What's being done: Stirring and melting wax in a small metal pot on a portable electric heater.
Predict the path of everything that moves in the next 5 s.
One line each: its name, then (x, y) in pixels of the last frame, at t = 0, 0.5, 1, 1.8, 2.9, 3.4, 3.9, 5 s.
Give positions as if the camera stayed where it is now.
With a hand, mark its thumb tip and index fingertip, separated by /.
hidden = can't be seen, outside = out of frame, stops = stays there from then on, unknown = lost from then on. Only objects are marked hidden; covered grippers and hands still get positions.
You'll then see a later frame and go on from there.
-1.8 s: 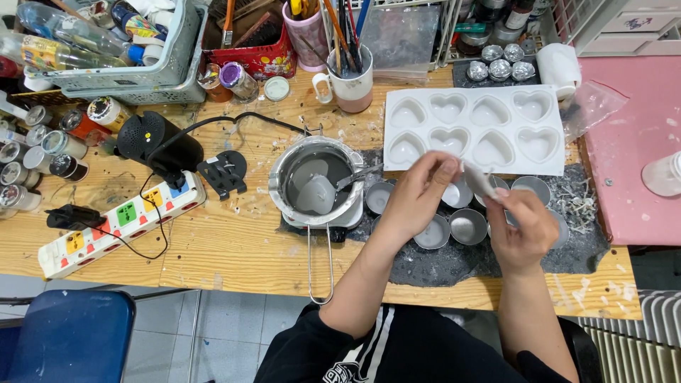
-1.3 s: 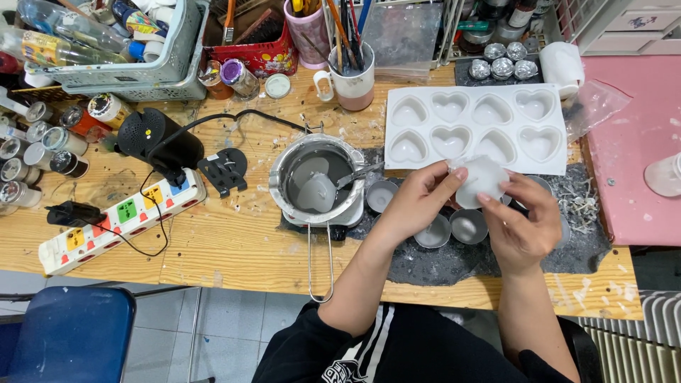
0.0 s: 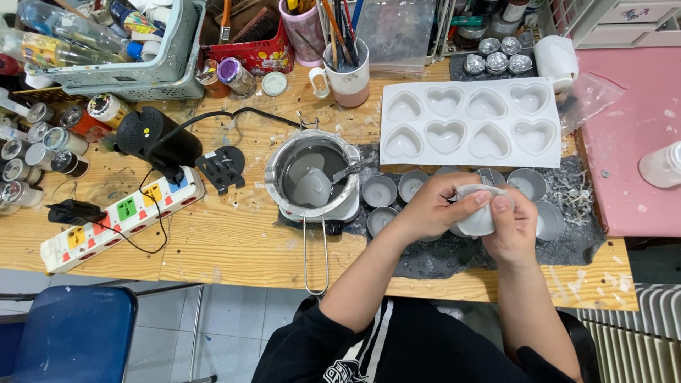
gray wax piece: (478, 210) (482, 205) (490, 195) (486, 194) (487, 189) (487, 184) (487, 186) (468, 186)
left hand: (485, 200)/(471, 207) (484, 191)/(479, 192) (478, 182)/(476, 186) (476, 189)/(469, 192) (472, 185)/(474, 182) (476, 191)/(477, 180) (469, 186)/(477, 152) (461, 180)/(462, 189)
right hand: (503, 201)/(485, 206) (513, 197)/(496, 194) (531, 194)/(506, 191) (483, 191)/(473, 189) (499, 183)/(493, 187) (498, 181)/(493, 180) (496, 184)/(498, 181) (500, 197)/(486, 171)

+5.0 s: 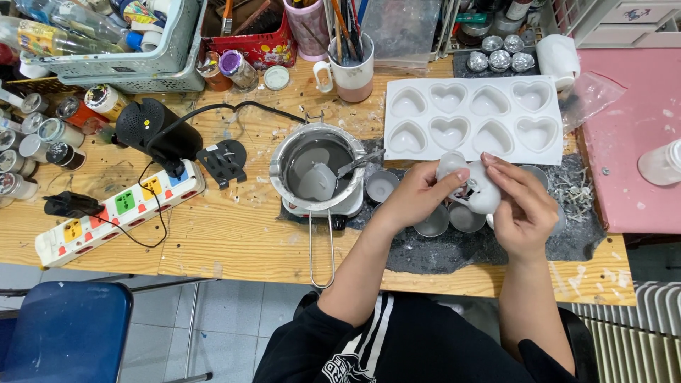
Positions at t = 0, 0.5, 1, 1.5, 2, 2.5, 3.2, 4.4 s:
gray wax piece: (471, 183) (470, 178) (462, 181) (465, 181) (468, 184) (467, 185) (461, 184) (452, 173)
short candle wick: hidden hidden hidden hidden hidden (484, 197) (487, 194) (594, 178)
left hand: (464, 177)/(465, 186) (471, 179)/(467, 187) (468, 180)/(463, 193) (478, 187)/(474, 179) (481, 193)/(473, 191) (478, 192)/(470, 189) (474, 188)/(459, 192) (461, 171)/(456, 181)
right hand: (504, 194)/(490, 168) (488, 187)/(495, 163) (489, 182)/(485, 166) (480, 184)/(489, 190) (487, 189)/(486, 194) (494, 189)/(489, 196) (504, 187)/(497, 197) (607, 185)/(599, 196)

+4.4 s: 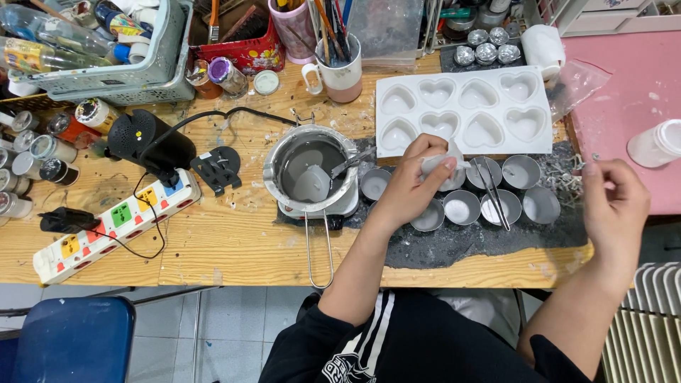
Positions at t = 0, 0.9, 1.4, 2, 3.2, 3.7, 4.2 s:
gray wax piece: (445, 167) (479, 182) (488, 189) (431, 172) (310, 158) hidden hidden
metal spoon: (351, 162) (351, 162) (351, 162) (351, 162) (350, 164) (320, 165) (323, 166)
left hand: (454, 164)/(450, 174) (470, 187)/(470, 175) (477, 190)/(486, 170) (426, 259)/(433, 227) (345, 228)/(352, 243) (349, 229)/(357, 242) (351, 230)/(359, 243)
right hand: (597, 171)/(590, 183) (462, 208)/(483, 164) (480, 208)/(473, 193) (461, 167)/(465, 165) (362, 158)/(351, 154) (349, 180)/(333, 171) (348, 182)/(333, 175)

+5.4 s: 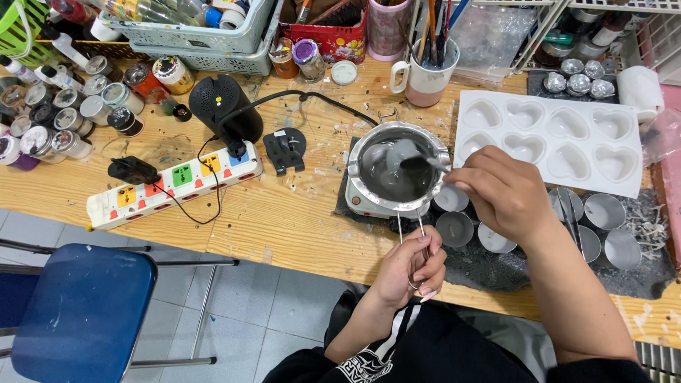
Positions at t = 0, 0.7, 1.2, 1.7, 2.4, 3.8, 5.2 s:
metal spoon: (431, 163) (420, 152) (391, 136) (372, 159) (410, 139) (415, 136) (415, 135)
left hand: (423, 236)/(430, 251) (398, 218)/(435, 242) (394, 217)/(419, 244) (386, 214)/(405, 245) (378, 214)/(394, 243) (383, 214)/(404, 244) (375, 212)/(382, 244)
right hand: (452, 180)/(451, 175) (424, 143)/(435, 148) (386, 118)/(397, 119) (375, 159)/(374, 150) (460, 148)/(421, 142) (418, 137)/(429, 135) (469, 139)/(425, 136)

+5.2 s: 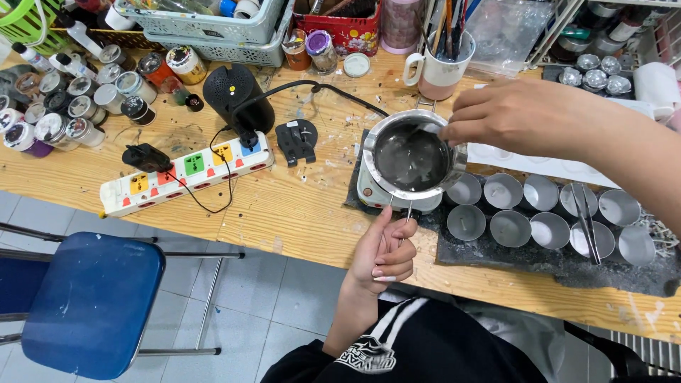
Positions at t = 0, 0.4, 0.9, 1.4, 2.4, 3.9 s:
metal spoon: (430, 129) (443, 152) (417, 182) (444, 141) (393, 139) hidden
left hand: (386, 206)/(393, 238) (385, 207)/(398, 239) (396, 210)/(416, 241) (403, 209)/(430, 235) (409, 206)/(437, 235) (413, 208)/(436, 237)
right hand: (485, 134)/(439, 131) (463, 175)/(454, 154) (427, 192)/(434, 185) (451, 137)/(465, 130) (399, 139)/(406, 132) (426, 105)/(434, 101)

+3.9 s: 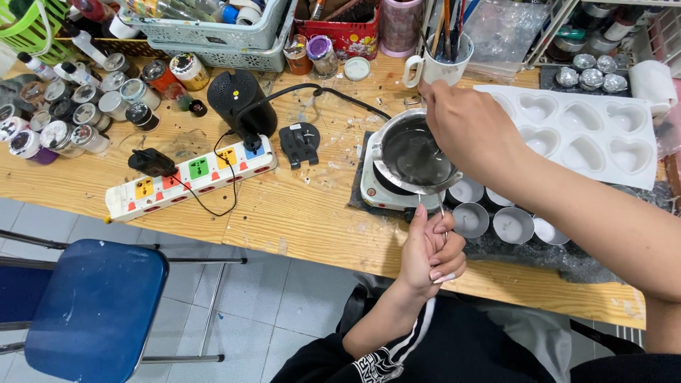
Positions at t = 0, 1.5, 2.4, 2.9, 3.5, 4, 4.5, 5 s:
metal spoon: hidden (444, 123) (431, 176) (479, 129) (420, 121) (404, 146) (446, 125) (410, 132)
left hand: (416, 204)/(439, 233) (400, 198)/(409, 230) (415, 205)/(436, 236) (380, 209)/(398, 212) (357, 167)/(367, 164) (355, 160)/(362, 160) (351, 162)/(357, 164) (352, 161)/(359, 165)
right hand: (428, 101)/(435, 97) (509, 132)/(461, 124) (439, 177)/(447, 174) (495, 123)/(501, 124) (429, 121)/(433, 114) (422, 151)/(418, 142) (453, 119)/(441, 96) (414, 131)/(419, 125)

